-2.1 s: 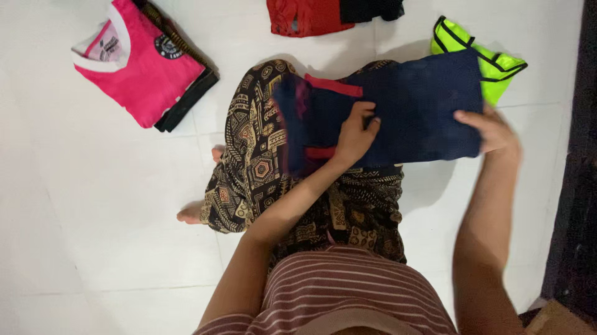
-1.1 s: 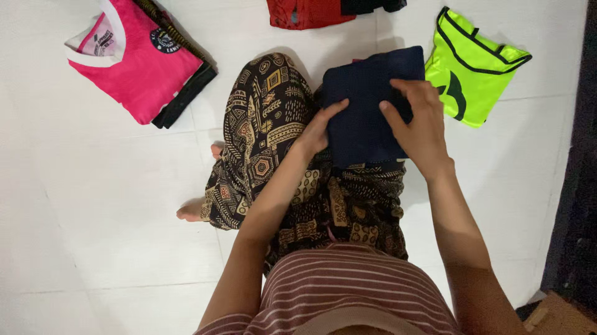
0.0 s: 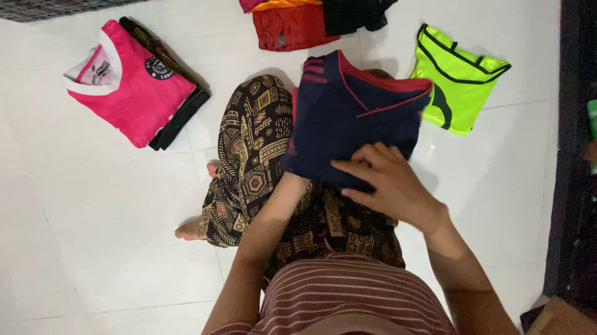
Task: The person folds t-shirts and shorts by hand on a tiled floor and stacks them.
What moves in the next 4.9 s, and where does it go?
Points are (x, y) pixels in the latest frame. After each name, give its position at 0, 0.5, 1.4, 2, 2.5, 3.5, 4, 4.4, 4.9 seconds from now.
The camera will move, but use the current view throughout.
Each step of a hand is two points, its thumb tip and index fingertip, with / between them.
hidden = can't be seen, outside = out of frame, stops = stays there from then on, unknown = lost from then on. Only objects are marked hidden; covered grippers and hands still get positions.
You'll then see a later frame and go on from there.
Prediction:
navy t-shirt with red trim: (354, 121) (393, 113) (438, 89) (456, 83) (458, 76) stops
magenta t-shirt with navy stripes: (250, 5) (250, 5) (250, 5) (250, 5) outside (241, 104) (241, 131) (237, 125) (235, 134)
left hand: (314, 114)/(343, 112) (354, 78)/(382, 82) (411, 97)/(399, 82) (398, 65)/(392, 48) (274, 36)/(270, 39) (194, 117)/(217, 104) (216, 147)/(221, 130) (188, 147)/(223, 135) (231, 186)/(220, 148)
right hand: (354, 195)/(335, 161) (428, 137)/(422, 125) (468, 103)/(497, 97) (417, 79)/(421, 63) outside (283, 95)/(269, 80) (248, 188)/(238, 147) (261, 167)/(237, 152) (274, 114)/(254, 115)

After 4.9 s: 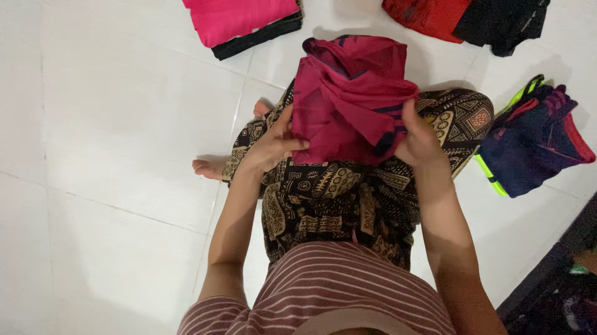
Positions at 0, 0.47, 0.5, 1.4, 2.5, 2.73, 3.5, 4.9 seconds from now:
magenta t-shirt with navy stripes: (353, 100) (345, 103) (345, 102) (447, 137) (461, 136) (465, 132) (439, 132) (520, 133)
left hand: (305, 147)/(306, 101) (267, 112)/(296, 117) (273, 116)/(297, 119) (451, 84)/(455, 64) (457, 134)/(446, 102) (472, 149)/(469, 115) (403, 124)/(394, 122) (492, 120)/(491, 105)
right hand: (408, 100)/(374, 88) (316, 161)/(317, 111) (335, 142)/(338, 100) (455, 184)/(454, 173) (526, 108)/(531, 110) (548, 114)/(551, 118) (539, 109)/(537, 109) (548, 164)/(561, 177)

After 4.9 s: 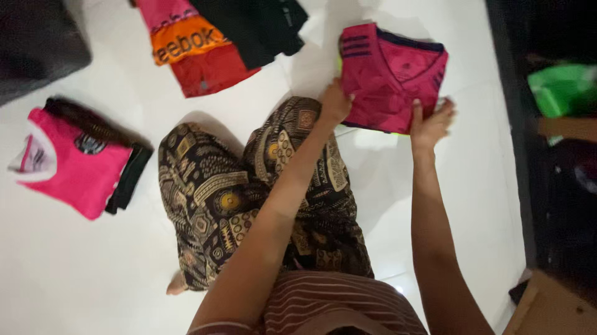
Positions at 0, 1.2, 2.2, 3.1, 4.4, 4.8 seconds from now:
neon yellow sports bib: (340, 49) (340, 49) (340, 49) (340, 49) (350, 127) (358, 100)
magenta t-shirt with navy stripes: (390, 82) (392, 79) (392, 79) (392, 79) (370, 83) (372, 69)
pink and orange Reebok bibs: (179, 26) (143, 5) (133, 14) (284, 161) (284, 155) (289, 154)
left hand: (352, 94)/(342, 84) (156, 66)/(165, 62) (147, 65)/(164, 52) (233, 135)/(259, 130) (246, 142)/(251, 136) (261, 158)/(270, 155)
right hand: (414, 100)/(437, 99) (170, 23)/outside (159, 50)/(138, 27) (294, 209)/(290, 196) (378, 113)/(380, 108) (385, 95)/(388, 82)

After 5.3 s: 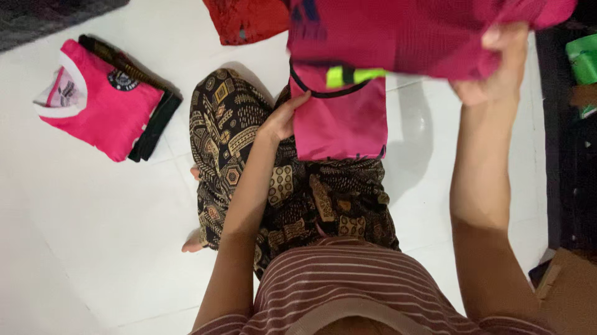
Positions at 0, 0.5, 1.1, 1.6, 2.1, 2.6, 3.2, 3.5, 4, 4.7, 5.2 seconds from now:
neon yellow sports bib: (354, 75) (289, 82) (292, 79) (294, 77) (292, 71) (290, 65) outside outside outside stops
magenta t-shirt with navy stripes: (410, 33) (358, 102) (348, 101) (358, 103) (347, 104) (350, 92) outside (434, 10) (426, 18) stops
black t-shirt: outside outside outside outside outside outside outside outside outside (260, 51) (178, 156)
left hand: (307, 94)/(317, 93) (306, 97)/(319, 96) (277, 110)/(290, 104) (316, 124)/(299, 101) (310, 111)/(293, 99) (318, 95)/(305, 75) outside outside outside (245, 69)/(252, 58) (167, 144)/(196, 121)
right hand: (483, 43)/(478, 11) (398, 146)/(391, 126) (383, 133)/(383, 116) (387, 146)/(384, 126) (387, 137)/(398, 106) (384, 95)/(372, 95) (478, 9)/(465, 8) (465, 18)/(470, 18) outside (319, 47)/(296, 51) (227, 197)/(210, 163)

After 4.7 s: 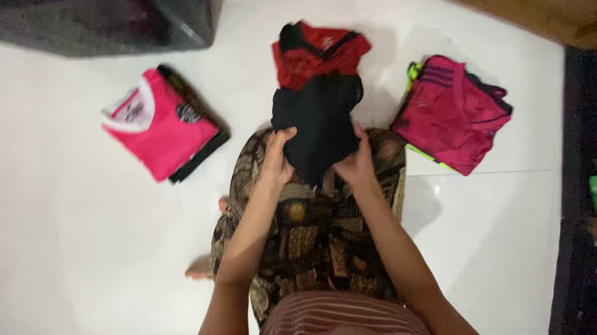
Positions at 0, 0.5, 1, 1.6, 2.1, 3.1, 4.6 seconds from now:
black t-shirt: (317, 126) (237, 189) (219, 209) (240, 196) (329, 195) (314, 190) (347, 192)
left hand: (292, 130)/(299, 120) (201, 175)/(232, 159) (201, 194)/(215, 189) (187, 196)/(197, 183) (225, 174)/(239, 162) (221, 166)/(237, 144) (235, 158)/(249, 145)
right hand: (359, 126)/(335, 121) (246, 240)/(241, 205) (193, 280)/(191, 241) (315, 180)/(293, 163) (454, 213)/(445, 198) (409, 193)/(408, 175) (470, 213)/(472, 213)

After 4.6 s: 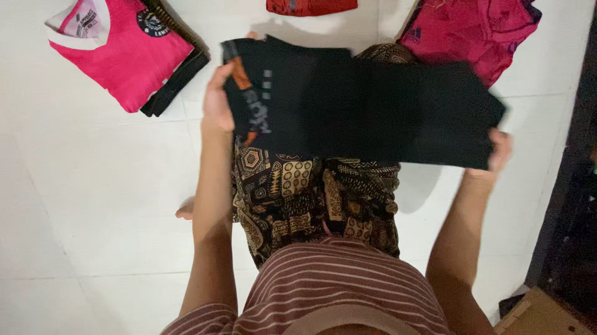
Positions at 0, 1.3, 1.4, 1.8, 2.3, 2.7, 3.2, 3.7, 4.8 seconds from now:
black t-shirt: (364, 104) (373, 95) (380, 93) (363, 92) (346, 112) (359, 102) (369, 89) (495, 42) (495, 5)
left hand: (233, 66)/(249, 51) (328, 68)/(324, 60) (343, 84)/(341, 86) (325, 83)/(349, 89) (319, 102)/(344, 106) (298, 75)/(320, 78) (336, 97)/(319, 87) (454, 4)/outside (320, 13)/(321, 10)
right hand: (493, 131)/(495, 131) (413, 106)/(411, 104) (412, 105)/(410, 94) (355, 176)/(347, 145) (399, 132)/(413, 109) (399, 127)/(406, 104) (403, 116)/(404, 107) (535, 61)/(536, 45) outside

